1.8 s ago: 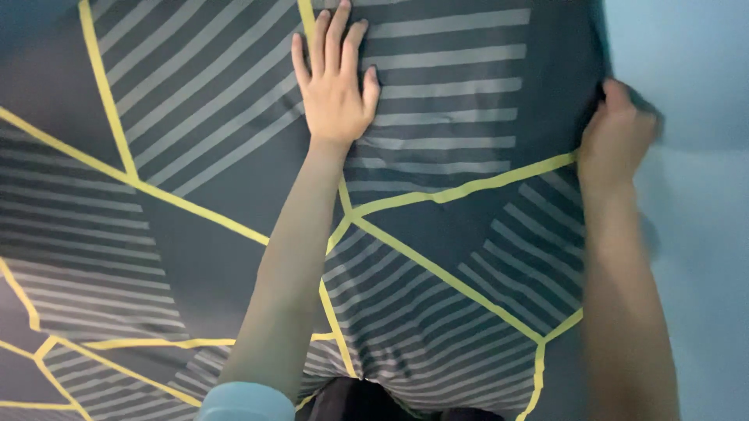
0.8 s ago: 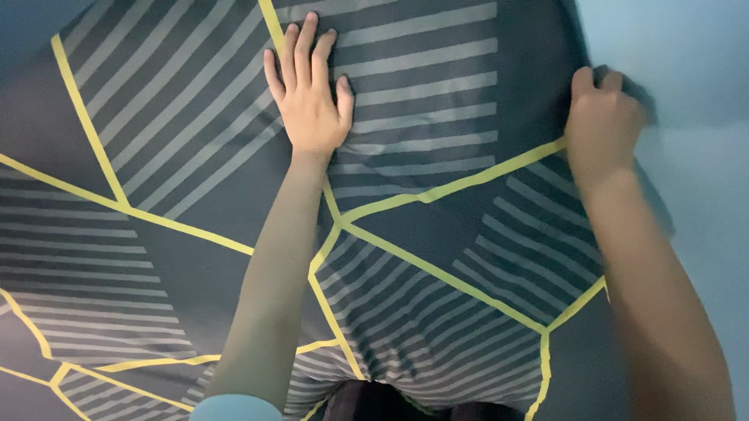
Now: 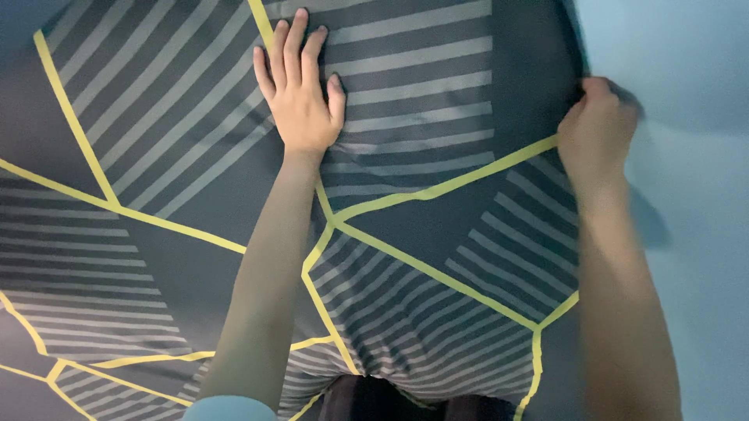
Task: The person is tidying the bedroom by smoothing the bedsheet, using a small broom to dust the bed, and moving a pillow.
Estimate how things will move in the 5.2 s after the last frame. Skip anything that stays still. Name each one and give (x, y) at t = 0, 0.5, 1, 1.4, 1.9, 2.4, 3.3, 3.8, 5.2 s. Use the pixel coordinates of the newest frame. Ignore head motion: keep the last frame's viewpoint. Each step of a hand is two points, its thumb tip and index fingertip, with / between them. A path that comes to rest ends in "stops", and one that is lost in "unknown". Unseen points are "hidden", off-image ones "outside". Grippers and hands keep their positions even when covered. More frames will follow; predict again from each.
gray bedsheet with yellow lines: (298, 216) (298, 216) (301, 218) (301, 216) (254, 218) (254, 218) (305, 252) (333, 368) (277, 415)
left hand: (334, 79)/(319, 31) (335, 82)/(322, 35) (337, 81)/(325, 33) (335, 80)/(322, 31) (334, 85)/(322, 23) (334, 82)/(322, 20) (212, 198)/(148, 193) (285, 295)/(245, 294) (307, 371)/(279, 401)
right hand: (584, 97)/(586, 84) (590, 86)/(593, 95) (587, 106)/(606, 93) (569, 100)/(584, 98) (480, 27)/outside outside outside (345, 138)/(332, 116) (127, 329)/(50, 284)

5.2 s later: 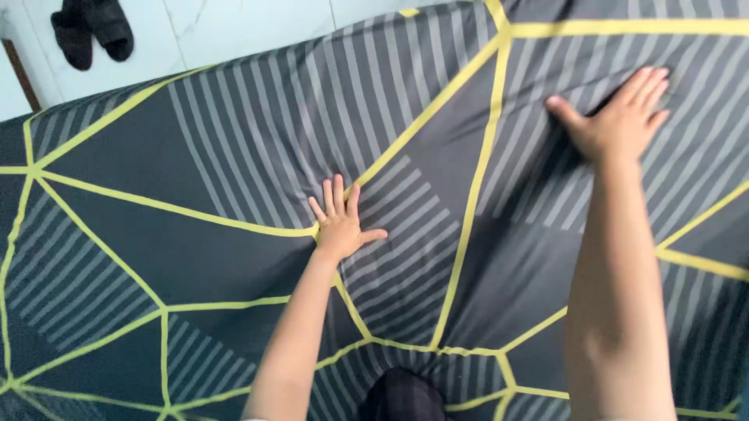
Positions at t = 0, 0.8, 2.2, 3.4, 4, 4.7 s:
gray bedsheet with yellow lines: (386, 234) (456, 178) (580, 192) (562, 169) (506, 142) (508, 71)
left hand: (383, 234)/(350, 180) (505, 121)/(461, 31) (529, 97)/(614, 25) (540, 43)/outside outside outside/(563, 17)
right hand: (548, 104)/(656, 68) (565, 84)/(688, 21) (593, 63)/(642, 35) (602, 42)/(645, 33) outside outside

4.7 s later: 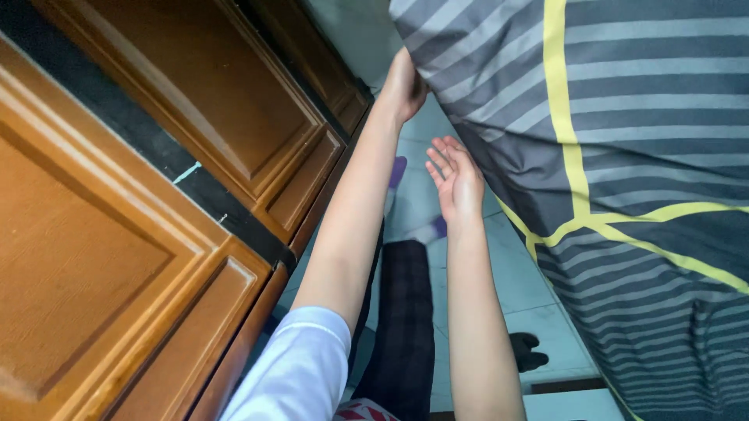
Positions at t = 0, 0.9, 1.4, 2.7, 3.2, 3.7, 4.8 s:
gray bedsheet with yellow lines: (620, 175) (599, 134) (619, 151) (702, 335) (717, 399) outside outside
left hand: (422, 35)/(445, 35) outside (404, 9)/(411, 8) (546, 338)/(535, 330) (553, 354)/(546, 347) (577, 388)/(572, 388) (606, 416)/(604, 413)
right hand: (452, 150)/(446, 138) (476, 132)/(471, 126) (458, 136)/(455, 128) (578, 404)/(565, 386) (589, 420)/(583, 400) outside/(570, 409) outside

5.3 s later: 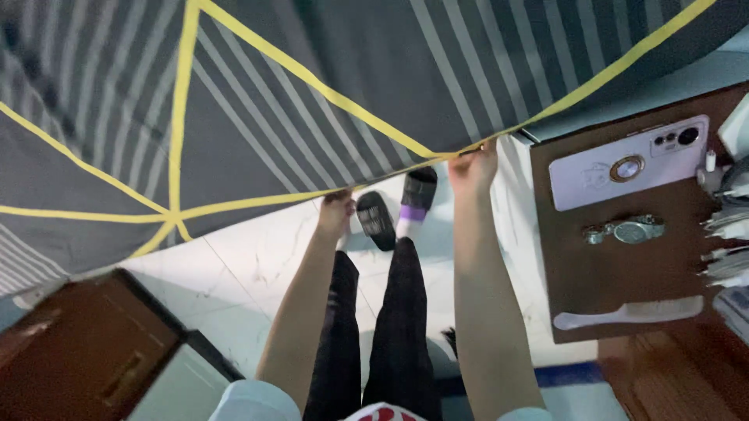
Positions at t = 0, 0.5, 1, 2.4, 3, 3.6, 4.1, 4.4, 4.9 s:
gray bedsheet with yellow lines: (281, 105) (308, 112) (255, 56) outside (269, 16) outside outside outside outside
left hand: (348, 187)/(346, 189) (343, 176)/(348, 177) (289, 205)/(265, 207) outside outside outside outside outside outside
right hand: (490, 129)/(481, 116) (490, 124)/(480, 108) (453, 170)/(476, 145) (720, 36)/(686, 49) (689, 54)/(693, 75) (703, 33)/(688, 49) (685, 41)/(677, 50) (692, 35)/(675, 54) outside

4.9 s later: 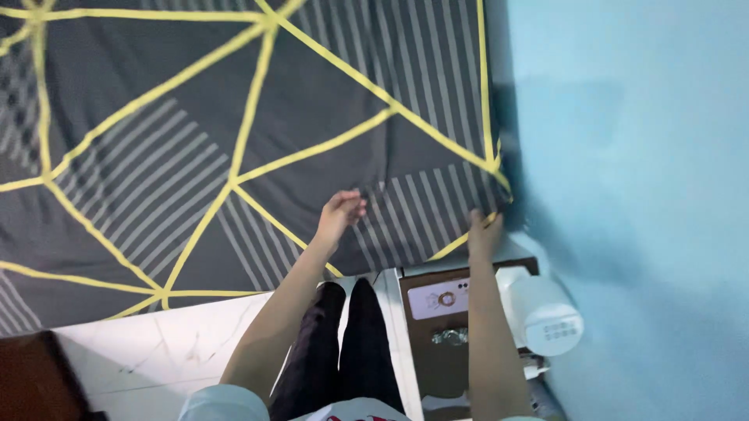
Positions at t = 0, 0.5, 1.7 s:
gray bedsheet with yellow lines: (252, 152) outside outside
left hand: (355, 196)/(360, 194) (217, 253)/(223, 241) outside
right hand: (476, 208)/(500, 209) (336, 216)/(337, 198) outside

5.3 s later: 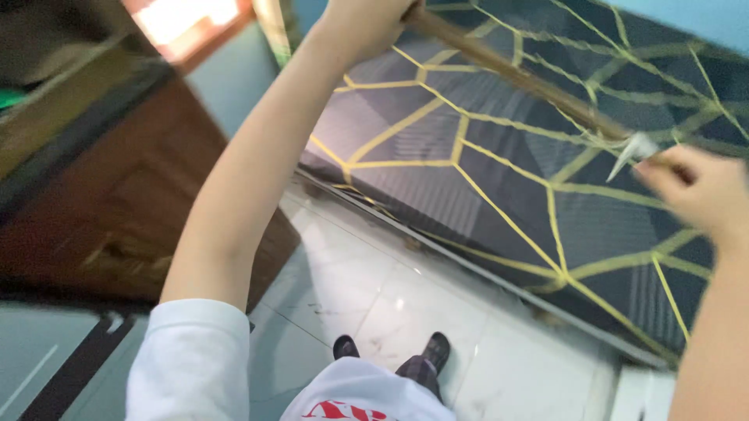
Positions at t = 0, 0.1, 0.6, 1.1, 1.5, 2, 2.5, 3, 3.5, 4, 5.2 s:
small stick broom: (515, 76) (519, 124) (736, 283) (476, 258) (625, 302) outside (561, 209) (533, 192) (597, 193) outside outside
right hand: (640, 169)/(651, 176) (637, 235)/(643, 238) (720, 365)/(702, 378) (523, 338)/(518, 348) (609, 339)/(600, 342) (676, 359)/(668, 357) (600, 296)/(595, 289) (581, 258)/(573, 251) (622, 243)/(613, 242) (705, 242)/(699, 239) (725, 180)/(717, 178)

